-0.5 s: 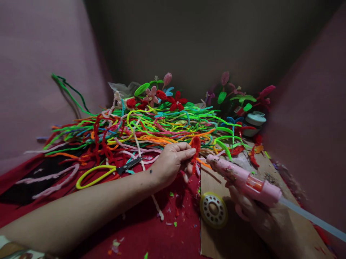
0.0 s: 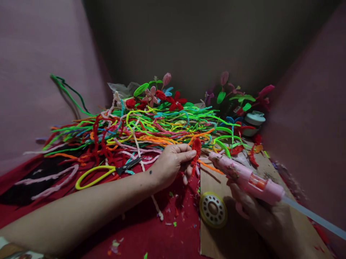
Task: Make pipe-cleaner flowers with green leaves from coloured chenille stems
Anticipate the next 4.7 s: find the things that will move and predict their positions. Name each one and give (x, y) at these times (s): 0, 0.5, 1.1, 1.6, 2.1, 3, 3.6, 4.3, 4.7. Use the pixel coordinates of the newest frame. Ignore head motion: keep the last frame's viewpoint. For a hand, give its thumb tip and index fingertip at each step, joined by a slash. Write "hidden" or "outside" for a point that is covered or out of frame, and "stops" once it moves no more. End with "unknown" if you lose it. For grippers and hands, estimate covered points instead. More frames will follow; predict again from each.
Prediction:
pink hot glue gun: (251, 180) (254, 179) (290, 194) (290, 202) (298, 213) stops
red pipe-cleaner petal: (196, 149) (198, 151) (201, 156) (205, 161) (204, 161) (204, 156) (205, 158) (208, 161) (209, 161)
red pipe-cleaner petal: (236, 150) (236, 150) (236, 150) (236, 150) (234, 151) (238, 153) (219, 161) stops
left hand: (197, 153)/(194, 161) (200, 157)/(194, 165) (203, 161)/(196, 169) (206, 166)/(201, 175) (205, 166)/(201, 177) (205, 161)/(200, 171) (209, 164)/(206, 169) (211, 169)/(206, 174) (212, 168)/(206, 174)

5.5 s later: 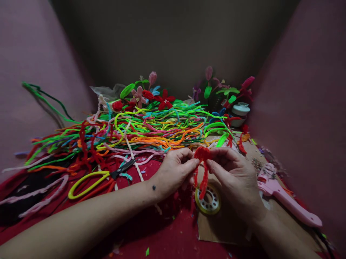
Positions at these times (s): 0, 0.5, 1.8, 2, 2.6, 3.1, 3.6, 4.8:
left hand: (201, 160)/(197, 167) (202, 160)/(198, 167) (199, 155)/(195, 156) (197, 150)/(193, 142) (196, 154)/(200, 155) (197, 157)/(201, 157) (196, 159)/(200, 158) (197, 158)/(198, 159)
right hand: (208, 161)/(209, 155) (207, 160)/(209, 156) (201, 161)/(198, 163) (201, 163)/(198, 167) (204, 163)/(200, 158) (208, 164)/(209, 163) (208, 165)/(211, 165) (208, 166)/(210, 167)

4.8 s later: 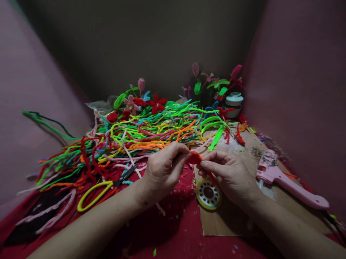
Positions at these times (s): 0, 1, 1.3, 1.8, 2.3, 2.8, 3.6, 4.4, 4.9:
pink hot glue gun: (278, 176) (278, 176) (278, 176) (278, 176) (278, 176) (278, 176) (278, 176) (278, 176) (268, 169)
red pipe-cleaner petal: (192, 158) (193, 150) (193, 150) (193, 150) (191, 148) (191, 159) stops
red pipe-cleaner petal: (197, 158) (199, 151) (199, 151) (198, 151) (196, 149) (194, 158) stops
red pipe-cleaner petal: (227, 135) (227, 135) (227, 135) (227, 135) (227, 135) (221, 147) (201, 183) (203, 172) (199, 164)
left hand: (188, 157)/(189, 158) (193, 154)/(190, 159) (197, 158)/(194, 163) (200, 161)/(201, 169) (197, 159)/(194, 165) (193, 167)/(184, 174) (206, 168)/(209, 180) (208, 178)/(207, 196) (205, 171)/(206, 179)
right hand: (200, 163)/(204, 164) (203, 158)/(204, 158) (202, 160)/(205, 160) (201, 162)/(205, 165) (197, 169)/(201, 166) (224, 139)/(223, 147) (230, 216)/(205, 200) (213, 171)/(204, 164) (280, 182)/(274, 162)

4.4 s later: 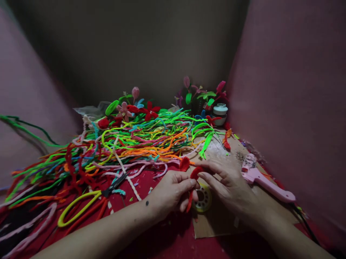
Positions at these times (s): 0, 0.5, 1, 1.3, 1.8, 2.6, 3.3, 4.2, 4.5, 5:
pink hot glue gun: (259, 177) (251, 171) (277, 146) (247, 118) (213, 154) (212, 156) (214, 157) (216, 158) (215, 158) (212, 158)
red pipe-cleaner petal: (195, 176) (191, 169) (186, 162) (180, 155) (177, 152) stops
left hand: (199, 180)/(198, 198) (196, 175)/(198, 182) (189, 167)/(193, 173) (183, 160)/(183, 165) (178, 157)/(178, 162) (178, 159)/(177, 164) (178, 159)/(177, 165) (179, 160)/(177, 166) (178, 159)/(177, 164) (177, 158)/(175, 163)
right hand: (203, 174)/(196, 168) (260, 182)/(255, 164) (256, 162)/(248, 152) (240, 133)/(236, 132) (211, 165)/(203, 158) (210, 169)/(208, 171) (211, 170)/(209, 171) (211, 171)/(210, 171) (212, 172)/(213, 176) (211, 171)/(214, 180)

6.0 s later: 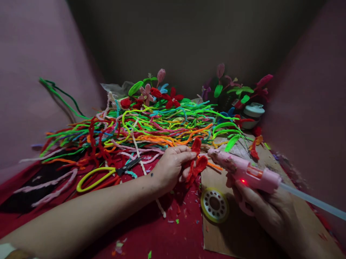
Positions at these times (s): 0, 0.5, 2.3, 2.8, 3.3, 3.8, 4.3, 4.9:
pink hot glue gun: (247, 170) hidden (244, 171) (248, 171) (245, 175) (290, 187) (302, 205) (317, 224)
red pipe-cleaner petal: (254, 152) (254, 152) (254, 152) (254, 152) (254, 152) (254, 152) (254, 152) (248, 164)

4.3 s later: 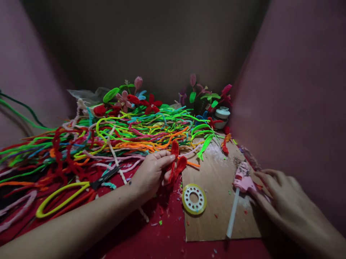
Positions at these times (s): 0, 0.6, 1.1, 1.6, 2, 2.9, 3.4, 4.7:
pink hot glue gun: (249, 183) (254, 194) stops
red pipe-cleaner petal: (175, 150) (174, 149) (183, 154) (189, 164) (188, 160) (187, 161) (183, 155) (188, 165)
red pipe-cleaner petal: (225, 147) (219, 159) (213, 170) (199, 170) (208, 166) (202, 166) (216, 176) (198, 167)
left hand: (177, 156)/(172, 166) (176, 155)/(173, 165) (185, 164)/(190, 161) (193, 174)/(198, 171) (187, 166)/(187, 173) (190, 169)/(183, 177) (186, 163)/(180, 170) (188, 174)/(185, 183)
right hand: (253, 187)/(252, 175) (239, 141)/(237, 142) (219, 168)/(219, 168) (198, 171)/(199, 170) (205, 168)/(206, 164) (200, 170)/(198, 164) (215, 183)/(213, 181) (196, 172)/(195, 172)

